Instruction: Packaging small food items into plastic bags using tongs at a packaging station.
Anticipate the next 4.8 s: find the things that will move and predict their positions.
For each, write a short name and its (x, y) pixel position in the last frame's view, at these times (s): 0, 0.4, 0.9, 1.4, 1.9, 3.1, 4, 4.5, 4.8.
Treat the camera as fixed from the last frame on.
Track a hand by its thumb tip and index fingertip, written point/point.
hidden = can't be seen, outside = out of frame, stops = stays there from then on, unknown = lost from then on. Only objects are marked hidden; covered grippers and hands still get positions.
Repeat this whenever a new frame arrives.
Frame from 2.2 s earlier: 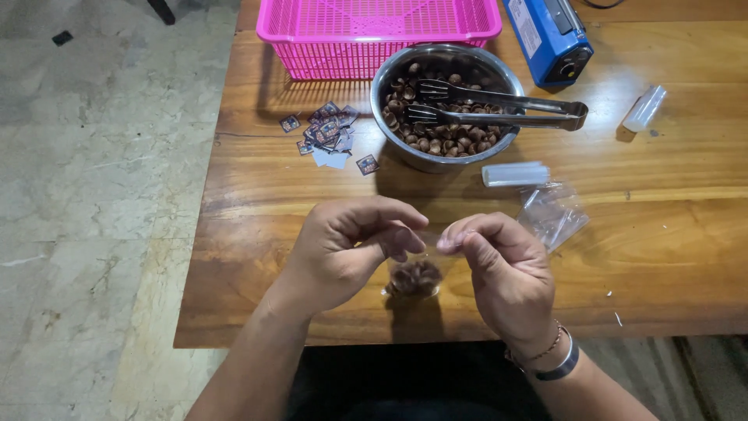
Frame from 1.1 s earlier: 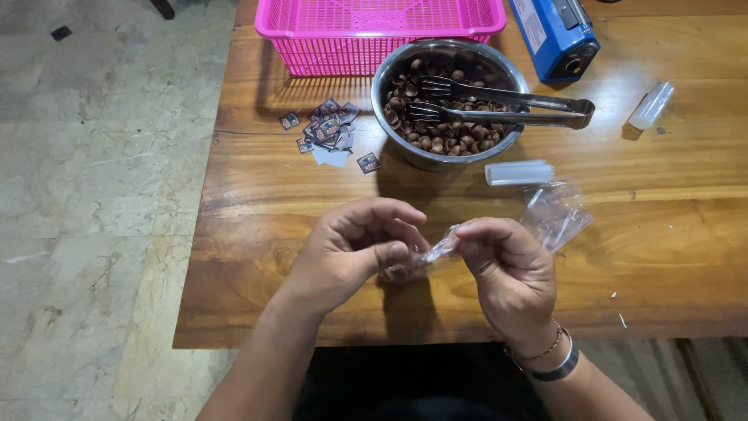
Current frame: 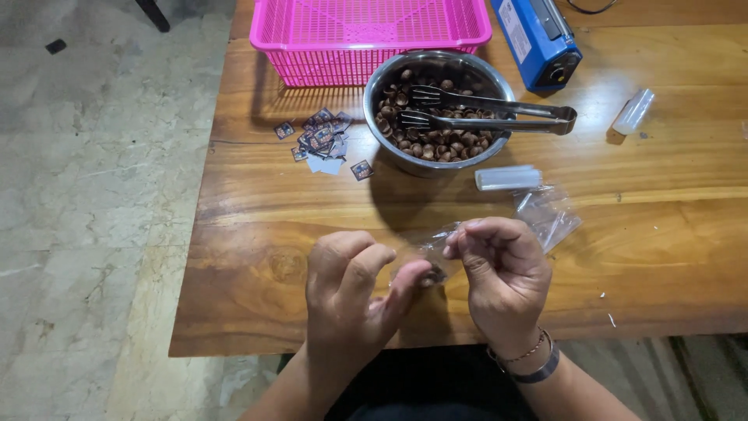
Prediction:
clear plastic bag of chocolate cereal: (434, 260) (433, 258) (444, 259) (435, 258) (430, 265) (426, 264) (412, 272) (418, 281) (414, 285)
left hand: (421, 264)/(392, 257) (429, 245)/(417, 242) (445, 253)/(445, 245) (439, 240)/(435, 220) (444, 244)/(437, 238) (431, 272)/(425, 263) (411, 245)/(409, 259) (422, 260)/(412, 260) (409, 251)/(400, 260)
right hand: (462, 243)/(471, 234) (468, 235)/(476, 229) (475, 221)/(477, 218) (452, 235)/(442, 235) (439, 246)/(443, 231) (430, 263)/(434, 250) (428, 254)/(426, 251) (427, 256)/(430, 266) (424, 256)/(424, 264)

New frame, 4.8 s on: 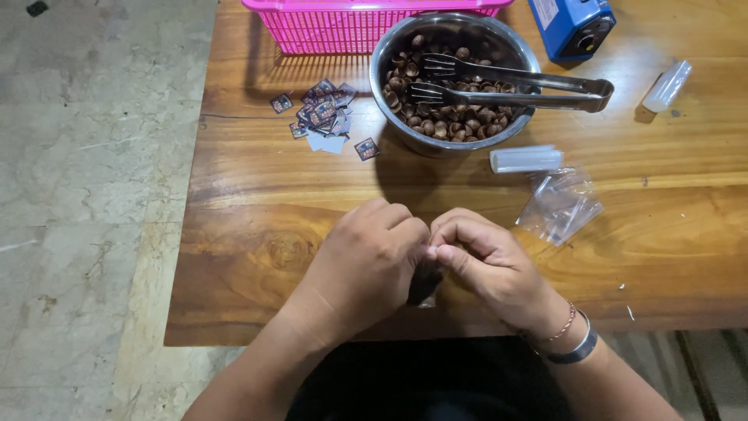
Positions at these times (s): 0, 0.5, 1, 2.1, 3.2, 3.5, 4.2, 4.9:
clear plastic bag of chocolate cereal: (424, 281) (420, 276) (419, 249) (424, 246) (406, 246) (408, 250) (405, 247) (409, 237)
left hand: (420, 243)/(410, 252) (428, 232)/(416, 241) (413, 214)/(414, 221) (419, 235)/(420, 224) (406, 245)/(406, 217) (402, 241)/(402, 219) (401, 242)/(391, 192) (394, 255)/(378, 175)
right hand: (437, 249)/(436, 257) (436, 234)/(439, 247) (421, 274)/(431, 190) (419, 267)/(422, 210) (410, 261)/(411, 225) (409, 281)/(419, 224) (414, 278)/(418, 224) (418, 276)/(425, 198)

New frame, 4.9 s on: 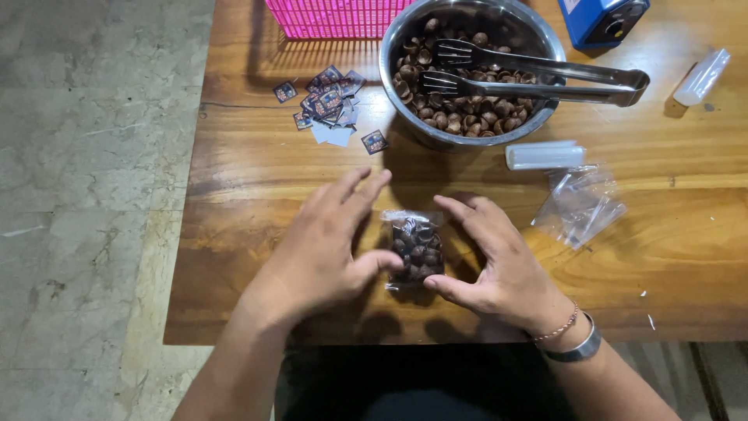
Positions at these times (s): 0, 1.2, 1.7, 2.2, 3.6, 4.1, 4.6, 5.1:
small dark printed sticker label: (374, 141) hidden (448, 280) (445, 361) (432, 258) (430, 261) (418, 252) (413, 247)
white sticker backing paper: hidden hidden hidden (447, 367) (330, 255) (330, 255) (330, 255) hidden
left hand: (402, 259)/(387, 173) (415, 243)/(414, 228) (450, 291)/(445, 270) (426, 355)/(454, 343) (418, 281)/(425, 275) (419, 282)/(420, 277) (403, 268)/(412, 264) (394, 257)/(409, 258)
right hand: (427, 282)/(437, 198) (456, 273)/(454, 240) (455, 291)/(461, 284) (450, 344)/(453, 347) (453, 275)/(448, 283) (454, 272)/(452, 259) (431, 245)/(436, 252) (427, 240)/(430, 248)

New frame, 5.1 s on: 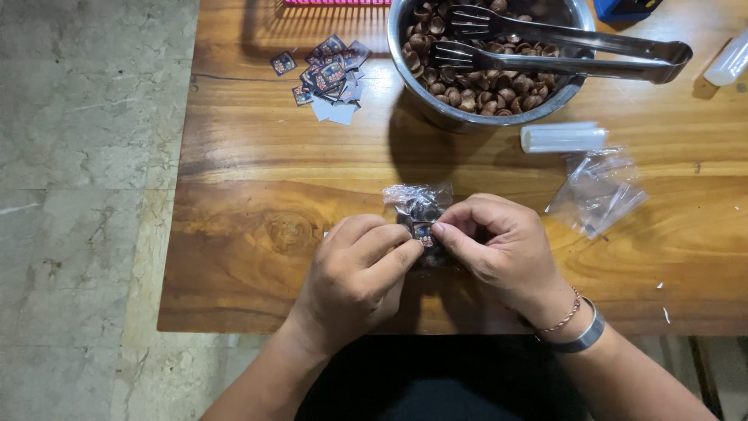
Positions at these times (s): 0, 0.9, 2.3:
clear plastic bag of chocolate cereal: (420, 221) (427, 236) (443, 250)
small dark printed sticker label: (423, 235) (432, 249) hidden
left hand: (402, 246)/(418, 247) (413, 189)/(424, 184) (434, 224)/(426, 230)
right hand: (436, 227)/(439, 235) (455, 198)/(448, 194) (485, 228)/(479, 231)

